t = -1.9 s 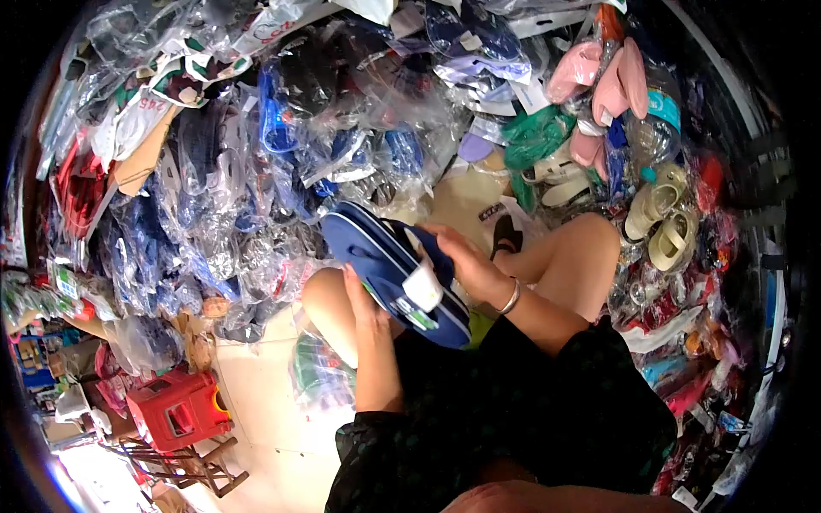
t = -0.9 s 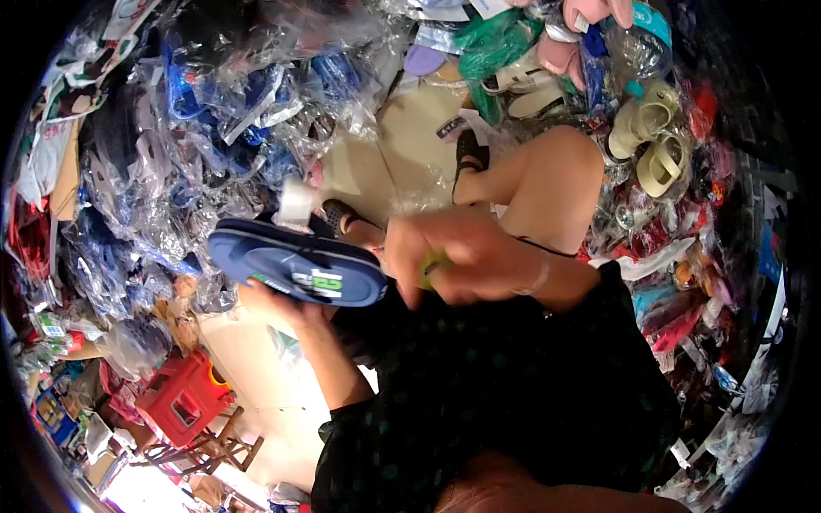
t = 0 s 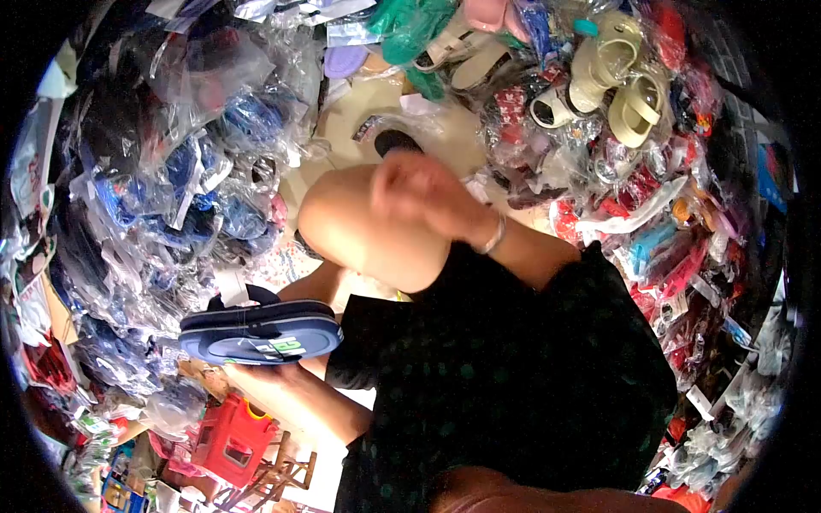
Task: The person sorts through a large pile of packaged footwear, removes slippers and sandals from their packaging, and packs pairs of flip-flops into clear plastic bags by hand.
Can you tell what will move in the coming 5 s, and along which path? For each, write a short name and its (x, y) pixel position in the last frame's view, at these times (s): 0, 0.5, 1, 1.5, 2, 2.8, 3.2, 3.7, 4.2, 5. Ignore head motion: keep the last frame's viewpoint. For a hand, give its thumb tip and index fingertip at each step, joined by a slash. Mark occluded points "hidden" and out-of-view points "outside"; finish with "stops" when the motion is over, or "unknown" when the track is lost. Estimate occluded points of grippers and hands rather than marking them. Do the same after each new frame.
pair of navy blue flip-flops: (260, 332) (242, 302) (217, 366) (256, 417) (249, 259) (282, 338) (277, 356) (271, 347) (302, 359) (296, 289)
clear plastic bag with dark label: (400, 126) (390, 119) (298, 90) (202, 285) hidden hidden hidden hidden hidden hidden
plastic bag with red and blue print: (276, 263) (276, 263) (276, 263) (276, 263) (276, 263) (236, 290) (254, 315) (225, 332) (254, 294) (318, 277)
left hand: (226, 347)/(220, 311) (206, 326)/(205, 291) (195, 402)/(184, 366) (247, 446)/(233, 419) (206, 342)/(199, 326) (242, 355)/(210, 360) (242, 380)/(203, 377) (262, 379)/(234, 378) (258, 382)/(253, 383) (382, 381)/(367, 391)
right hand: (387, 204)/(383, 200) (392, 128)/(394, 124) (326, 52)/(301, 50) (231, 287)/(198, 262) (281, 283)/(265, 243) (307, 339)/(303, 329) (312, 365)/(265, 335) (312, 359)/(268, 325) (323, 365)/(302, 336) (323, 307)/(311, 280)

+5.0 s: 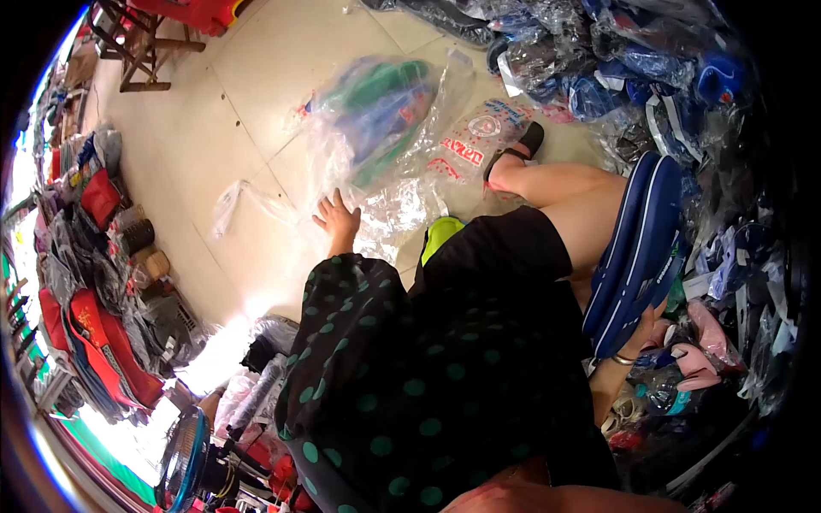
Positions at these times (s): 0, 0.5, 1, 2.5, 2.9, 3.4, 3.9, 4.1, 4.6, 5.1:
pair of navy blue flip-flops: (635, 254) (635, 244) (609, 224) (695, 287) (676, 295) (645, 314) (648, 327) (656, 346) (624, 311) (616, 304)
clear plastic bag with white header: (395, 218) (418, 190) (417, 112) (630, 242) (623, 240) (658, 171) (648, 226) (639, 201) (627, 164) (641, 190)
left hand: (358, 209)/(337, 188) (419, 149)/(408, 134) (387, 104)/(391, 105) (613, 274)/(627, 261) (624, 256)/(614, 234) (635, 155)/(634, 156) (638, 233)/(658, 230) (616, 250)/(645, 249) (607, 242)/(620, 236) (643, 230)/(646, 229)
right hand: (643, 304)/(640, 277) (648, 299)/(642, 271) (627, 277)/(613, 257) (692, 320)/(690, 300) (669, 323)/(675, 309) (638, 360)/(659, 330) (639, 375)/(656, 343) (639, 388)/(648, 368) (623, 360)/(639, 327) (602, 355)/(623, 325)

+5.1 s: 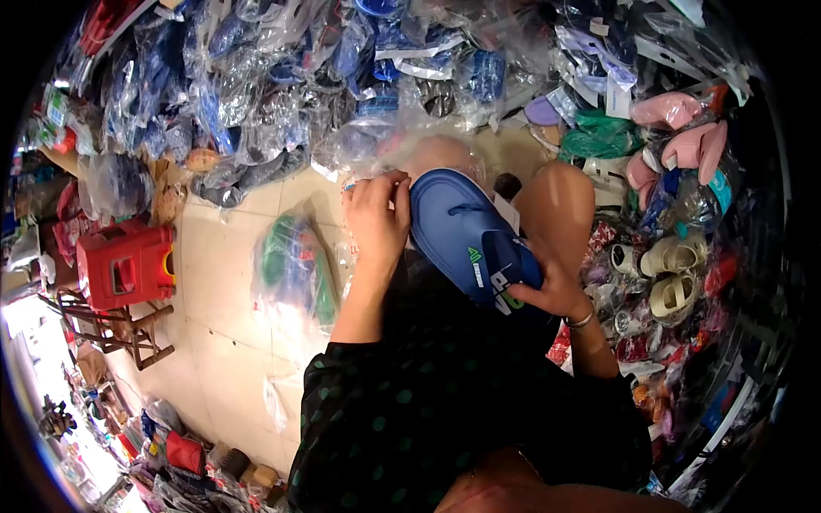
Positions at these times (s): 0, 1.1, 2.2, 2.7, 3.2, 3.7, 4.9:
pair of navy blue flip-flops: (475, 241) (454, 227) (450, 190) (456, 184) (449, 197) (437, 188) (492, 178)
clear plastic bag with white header: (391, 154) (310, 118) (310, 92) (347, 89) (334, 124) (335, 119) (496, 123)
left hand: (400, 183)/(398, 181) (437, 207)/(437, 200) (464, 230)/(463, 223) (457, 227)/(450, 220) (438, 197)/(433, 183) (475, 198)/(471, 191) (489, 273)/(467, 199)
right hand: (512, 288)/(512, 242) (484, 273)/(497, 227) (481, 233)/(487, 198) (476, 233)/(492, 187) (467, 239)/(505, 172) (461, 241)/(470, 198) (526, 206)/(499, 189)

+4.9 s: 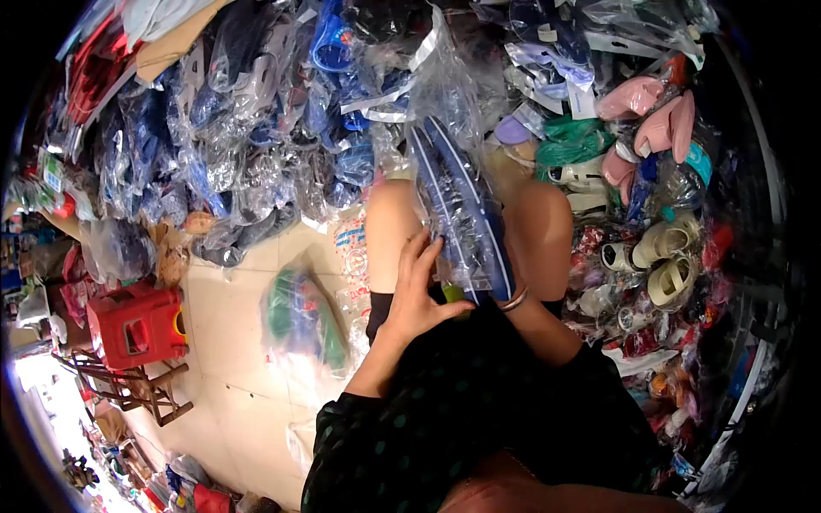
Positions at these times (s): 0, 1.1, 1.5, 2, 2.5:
pair of navy blue flip-flops: (459, 212) (452, 237) (453, 252) (446, 253) (438, 247)
clear plastic bag with white header: (452, 160) (423, 205) (429, 225) (423, 223) (418, 219)
left hand: (468, 302)/(433, 239) (442, 260)/(439, 258) (435, 252)/(436, 254) (417, 244)/(421, 248) (403, 238)/(408, 242)
right hand: (495, 232)/(469, 220) (448, 274)/(442, 260) (465, 254)/(465, 242) (451, 266)/(452, 253) (449, 257)/(450, 254)

